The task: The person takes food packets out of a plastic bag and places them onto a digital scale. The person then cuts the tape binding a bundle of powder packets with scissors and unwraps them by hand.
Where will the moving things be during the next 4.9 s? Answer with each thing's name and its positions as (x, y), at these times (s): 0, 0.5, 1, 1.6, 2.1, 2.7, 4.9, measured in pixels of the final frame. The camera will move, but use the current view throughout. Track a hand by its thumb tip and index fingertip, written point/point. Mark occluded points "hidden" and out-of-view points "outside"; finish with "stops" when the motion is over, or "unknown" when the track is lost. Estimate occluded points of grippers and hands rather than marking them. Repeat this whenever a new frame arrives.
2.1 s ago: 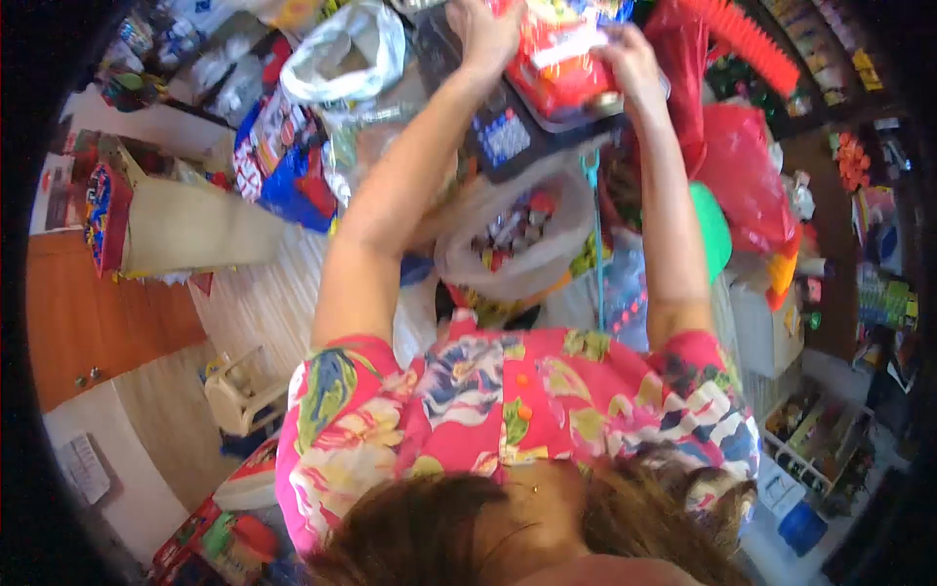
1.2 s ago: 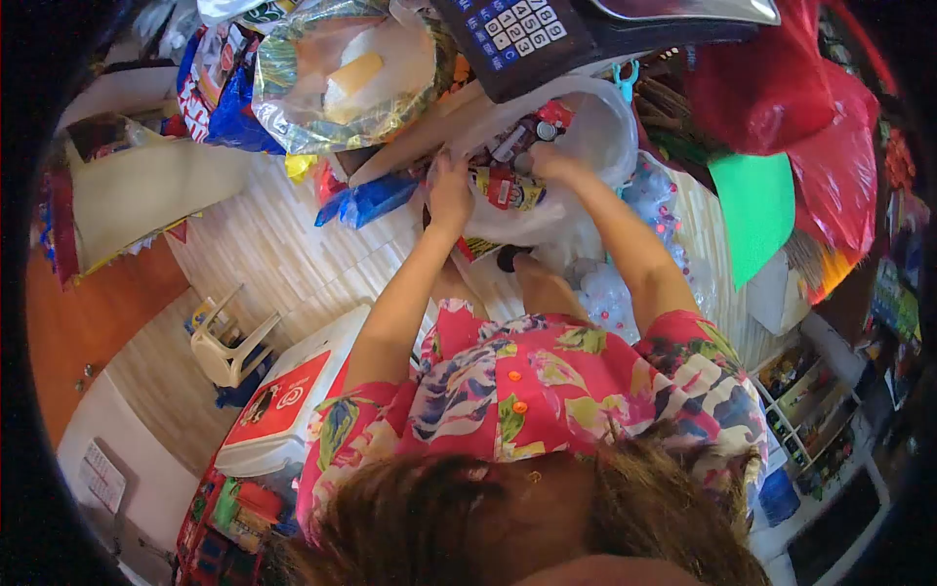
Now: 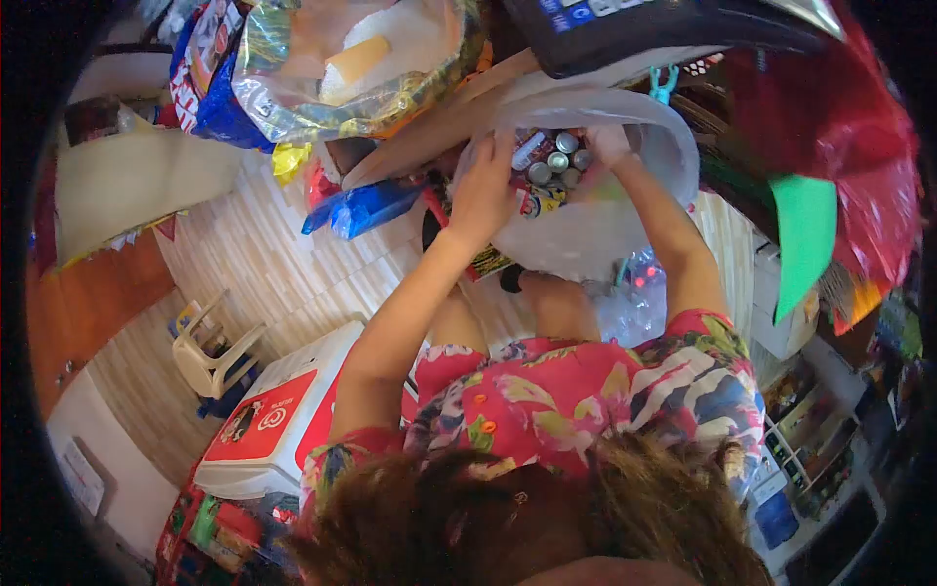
translucent white plastic bag: (583, 205) (546, 196) (566, 188) (704, 283) (704, 283) (685, 232) (706, 371)
left hand: (500, 182)/(512, 127) (480, 190)/(493, 138) (495, 171)/(505, 118) (683, 132)/outside unknown
right hand: (587, 131)/(585, 122) (571, 123)/(569, 111) (581, 135)/(574, 120) unknown

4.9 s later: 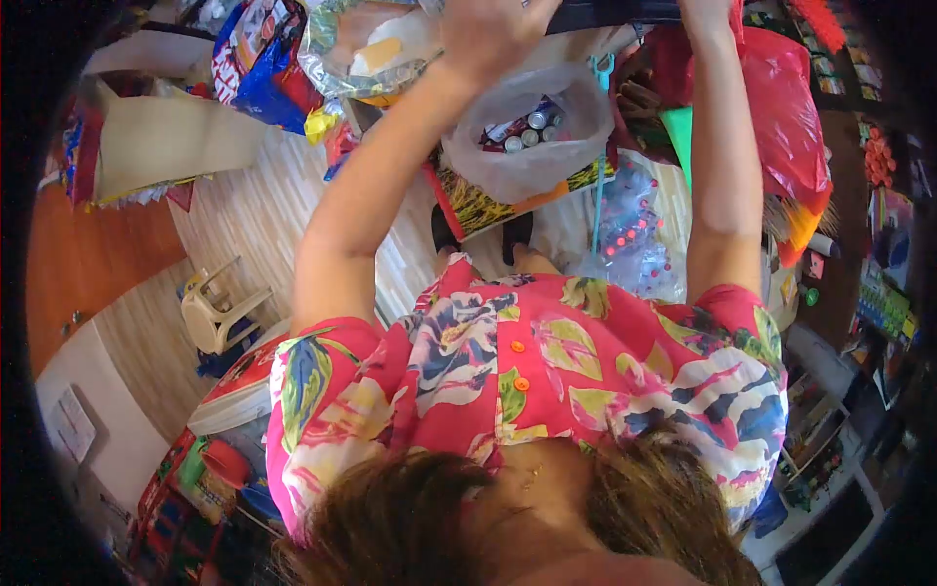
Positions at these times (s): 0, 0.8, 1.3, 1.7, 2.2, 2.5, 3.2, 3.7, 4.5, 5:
translucent white plastic bag: (527, 144) (514, 144) (514, 166) (516, 158) (497, 160) (501, 160) (540, 139) (546, 151) stops
bright red packet bundle: hidden hidden hidden hidden hidden (525, 176) (769, 20) hidden hidden hidden
yellow and red packet bundle: hidden (494, 165) (511, 162) (516, 145) (530, 174) stops
left hand: (566, 13)/outside (477, 201)/(477, 202) (479, 211)/(478, 215) (485, 201)/(486, 200) (483, 208)/(486, 203) (478, 213)/(480, 212) (497, 177)/(505, 172) (504, 172)/(496, 152) (512, 167)/(506, 155) (492, 151)/(502, 139)
right hand: outside (510, 170)/(511, 156) (533, 167)/(536, 146) (521, 159)/(528, 131) (508, 163)/(511, 161) (508, 179)/(511, 174) (808, 33)/(820, 25) outside (558, 167)/(556, 158) (554, 165)/(555, 162)

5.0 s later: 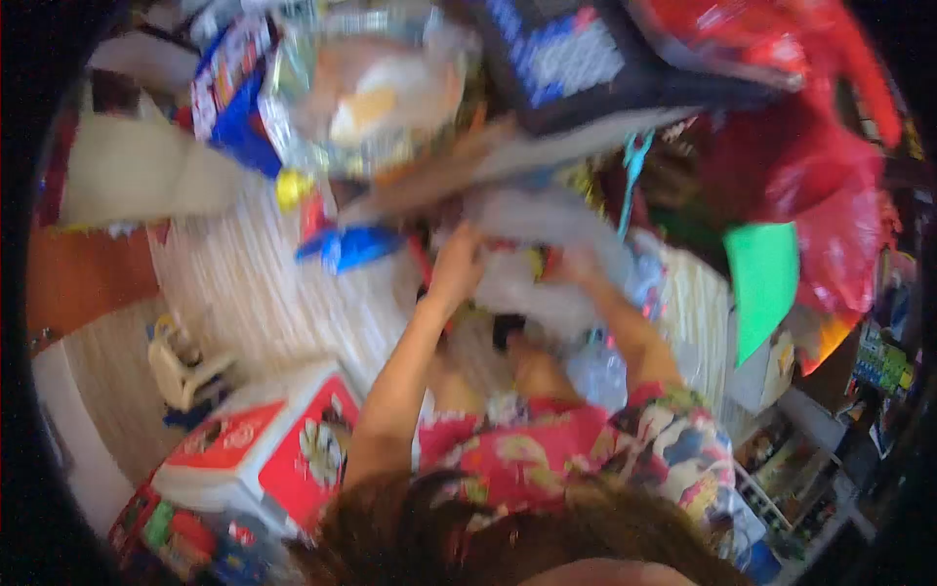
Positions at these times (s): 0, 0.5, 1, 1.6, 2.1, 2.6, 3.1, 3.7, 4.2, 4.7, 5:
translucent white plastic bag: (539, 256) (539, 256) (533, 252) (525, 259) (523, 257) (534, 263) (546, 269) (545, 271) (572, 287) stops
bright red packet bundle: (552, 264) (826, 199) hidden hidden hidden hidden hidden hidden hidden hidden hidden
dark red packet bundle: hidden hidden hidden hidden (504, 218) (549, 264) hidden hidden hidden hidden (886, 114)
left hand: (476, 254)/(489, 239) (474, 247)/(481, 213) (464, 242)/(468, 203) (441, 249)/(466, 191) (441, 228)/(472, 177) (459, 226)/(471, 177) (470, 229)/(491, 186) (480, 242)/(500, 192) (575, 233)/(600, 198) unknown
right hand: (547, 259)/(548, 254) (888, 212)/(884, 222) (818, 10)/(816, 6) (509, 219)/(509, 213) (496, 218)/(500, 202) (555, 277)/(557, 248) unknown

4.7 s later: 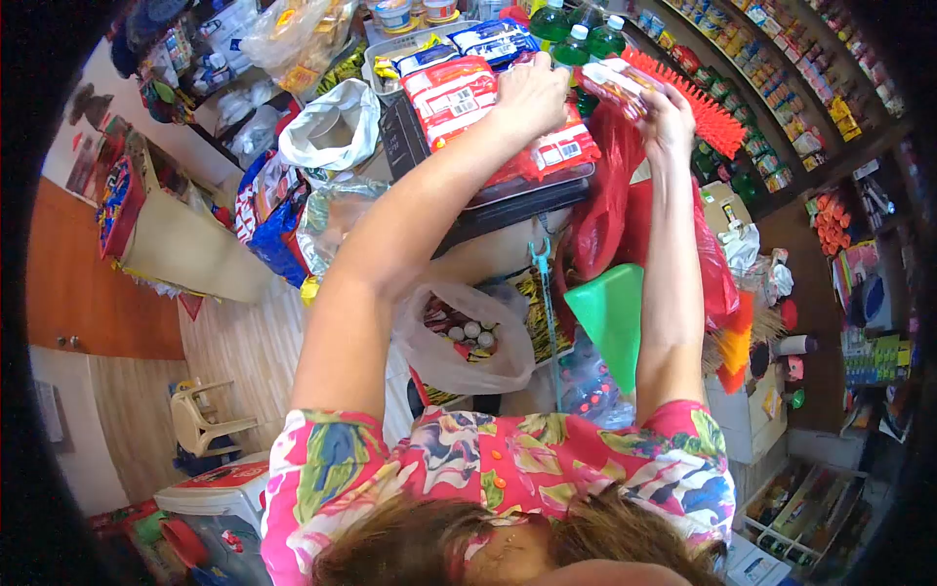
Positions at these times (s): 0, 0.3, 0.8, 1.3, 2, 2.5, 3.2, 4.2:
translucent white plastic bag: (463, 340) (463, 340) (463, 340) (463, 340) (512, 321) (485, 323) (484, 326) (514, 335)
dark red packet bundle: (622, 88) (645, 144) (555, 128) hidden hidden hidden hidden hidden
dark red packet bundle: hidden hidden hidden hidden hidden hidden (492, 317) (578, 323)
left hand: (562, 104)/(557, 79) (557, 98)/(564, 78) (525, 90)/(544, 81) unknown
right hand: (643, 91)/(660, 80) (673, 133)/(681, 113) (583, 114)/(581, 102) unknown

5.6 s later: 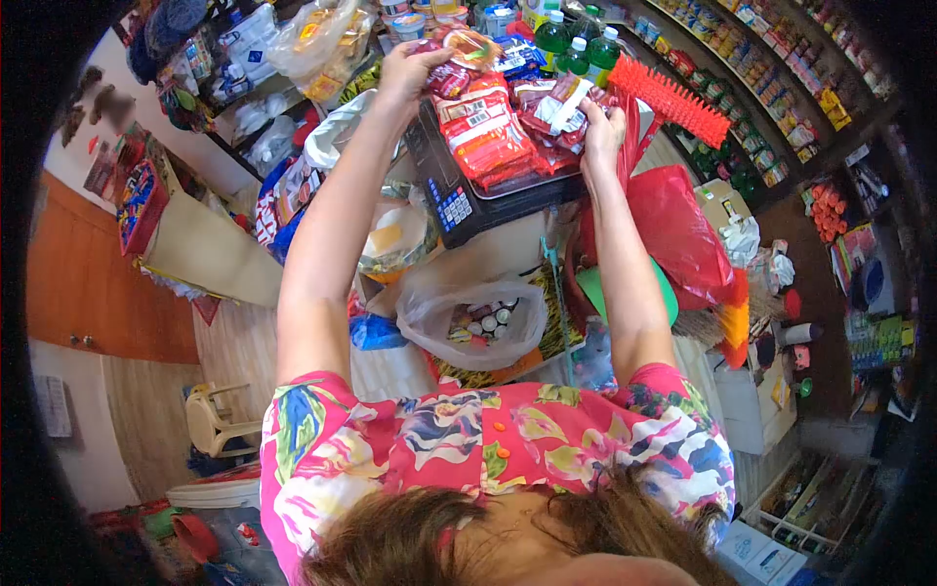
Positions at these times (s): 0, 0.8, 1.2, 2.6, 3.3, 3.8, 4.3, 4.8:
translucent white plastic bag: (471, 322) (471, 322) (471, 322) (471, 322) (508, 332) (493, 319) stops
single dark red packet: (461, 51) (530, 79) (540, 83) hidden hidden hidden hidden hidden
left hand: (450, 51)/(437, 42) (537, 78)/(520, 61) (511, 93)/(526, 77) unknown
right hand: (581, 103)/(591, 107) (570, 100)/(611, 100) (558, 121)/(616, 117) unknown

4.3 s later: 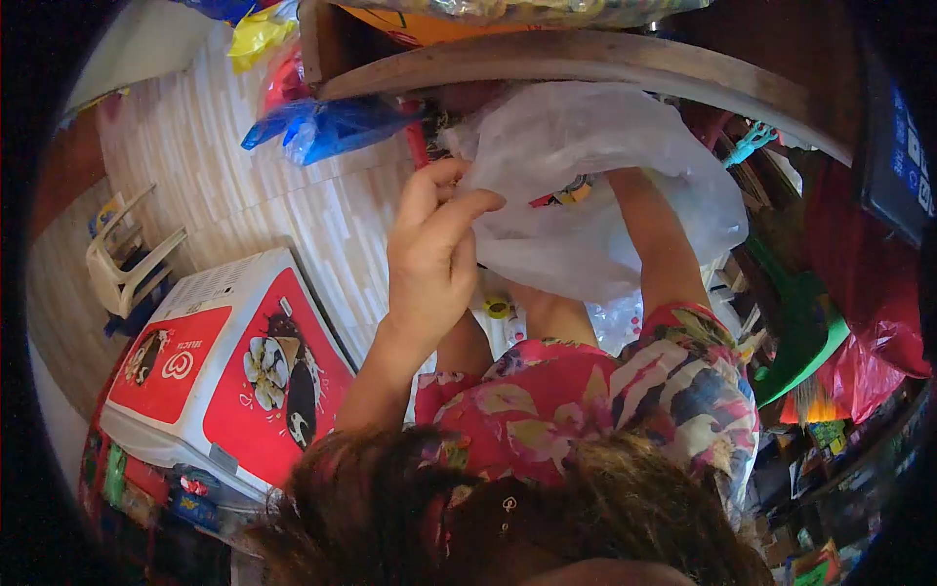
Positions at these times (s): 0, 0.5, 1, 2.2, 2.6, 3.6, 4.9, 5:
translucent white plastic bag: (586, 190) (588, 195) (594, 225) (620, 239) (620, 239) (620, 239) (583, 211) (597, 214)
yellow and red packet bundle: (562, 193) (562, 193) hidden hidden hidden hidden (588, 183) (617, 167)
left hand: (457, 225)/(489, 196) (464, 209)/(481, 147) (491, 201)/(496, 122) unknown
right hand: (551, 125)/(549, 110) (555, 128)/(555, 111) (634, 241)/(643, 207) unknown

